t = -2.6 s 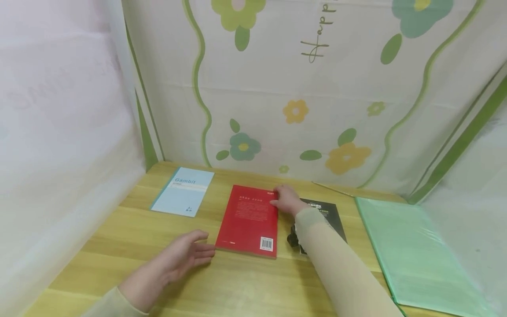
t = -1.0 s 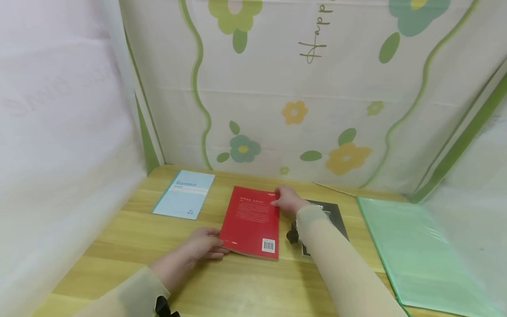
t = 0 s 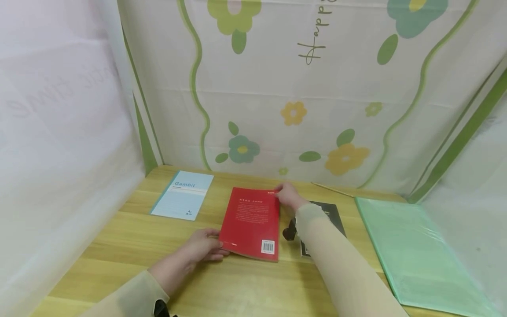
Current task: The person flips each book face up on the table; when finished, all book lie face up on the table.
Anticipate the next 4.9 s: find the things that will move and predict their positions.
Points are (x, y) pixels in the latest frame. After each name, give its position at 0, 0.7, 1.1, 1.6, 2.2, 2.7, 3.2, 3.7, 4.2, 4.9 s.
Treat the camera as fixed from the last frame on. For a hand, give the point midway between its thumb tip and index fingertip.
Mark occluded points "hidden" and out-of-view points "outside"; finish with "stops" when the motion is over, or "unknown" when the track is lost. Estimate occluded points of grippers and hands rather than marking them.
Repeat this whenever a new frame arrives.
red book: (252, 222) (252, 223) (253, 222) (254, 220) (256, 218) (258, 218) (257, 216) (259, 214) (258, 212) (257, 210)
left hand: (221, 242) (220, 243) (220, 243) (221, 243) (225, 246) (228, 243) (228, 252) (236, 261) stops
right hand: (276, 194) (278, 190) (278, 188) (278, 183) (279, 179) (280, 176) (277, 172) (276, 171) (272, 167) (272, 165)

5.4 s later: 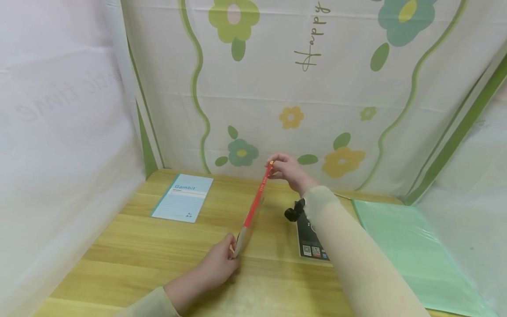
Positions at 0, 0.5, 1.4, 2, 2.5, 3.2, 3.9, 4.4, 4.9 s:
red book: (253, 210) (249, 210) (247, 212) (244, 213) (244, 215) (248, 219) stops
left hand: (238, 258) (242, 250) (242, 253) (245, 259) (251, 260) (265, 265) (272, 266) (270, 261) (272, 261)
right hand: (269, 166) (268, 164) (264, 166) (261, 167) (257, 168) (253, 172) (246, 176) (247, 178) (241, 180)

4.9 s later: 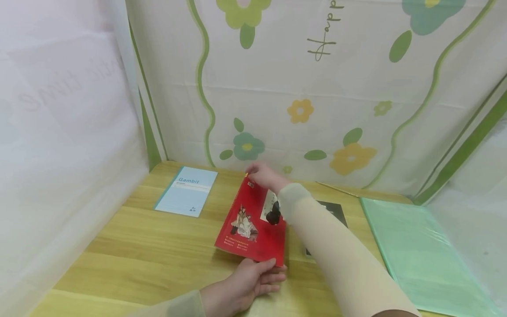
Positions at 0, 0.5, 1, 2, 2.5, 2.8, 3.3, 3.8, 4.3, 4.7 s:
left hand: (278, 262) (273, 263) (272, 259) (266, 258) (269, 260) (274, 264) (286, 269) (294, 263) (303, 257) (304, 250)
right hand: (247, 176) (242, 172) (240, 172) (243, 182) (244, 182) (247, 181) (273, 187) (323, 193) (341, 201) (340, 204)

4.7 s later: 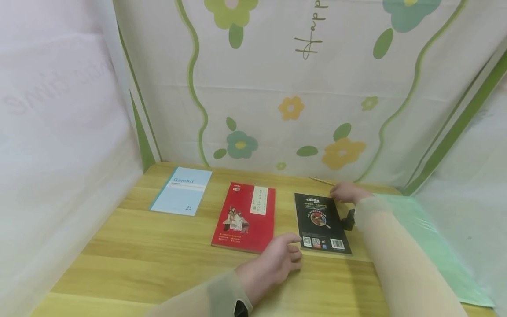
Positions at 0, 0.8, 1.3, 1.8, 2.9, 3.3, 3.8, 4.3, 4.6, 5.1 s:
left hand: (298, 242) (298, 238) (298, 237) (300, 240) (305, 243) (306, 243) (307, 246) (302, 245) (307, 247) (312, 245)

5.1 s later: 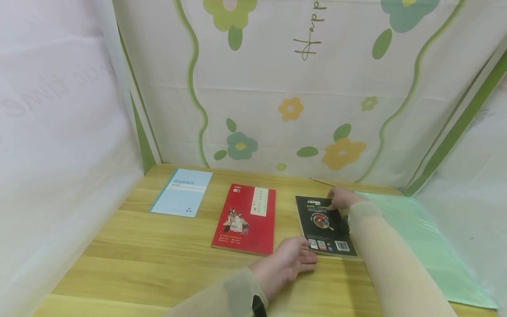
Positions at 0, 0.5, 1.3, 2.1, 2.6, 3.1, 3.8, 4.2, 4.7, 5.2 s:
black book: (324, 225) (324, 226) (322, 226) (322, 225) (326, 224) (327, 223) (328, 220) (327, 219) stops
right hand: (331, 205) (331, 206) (332, 204) (334, 201) (341, 198) (344, 196) (342, 190) (340, 186) (342, 186) (337, 182)

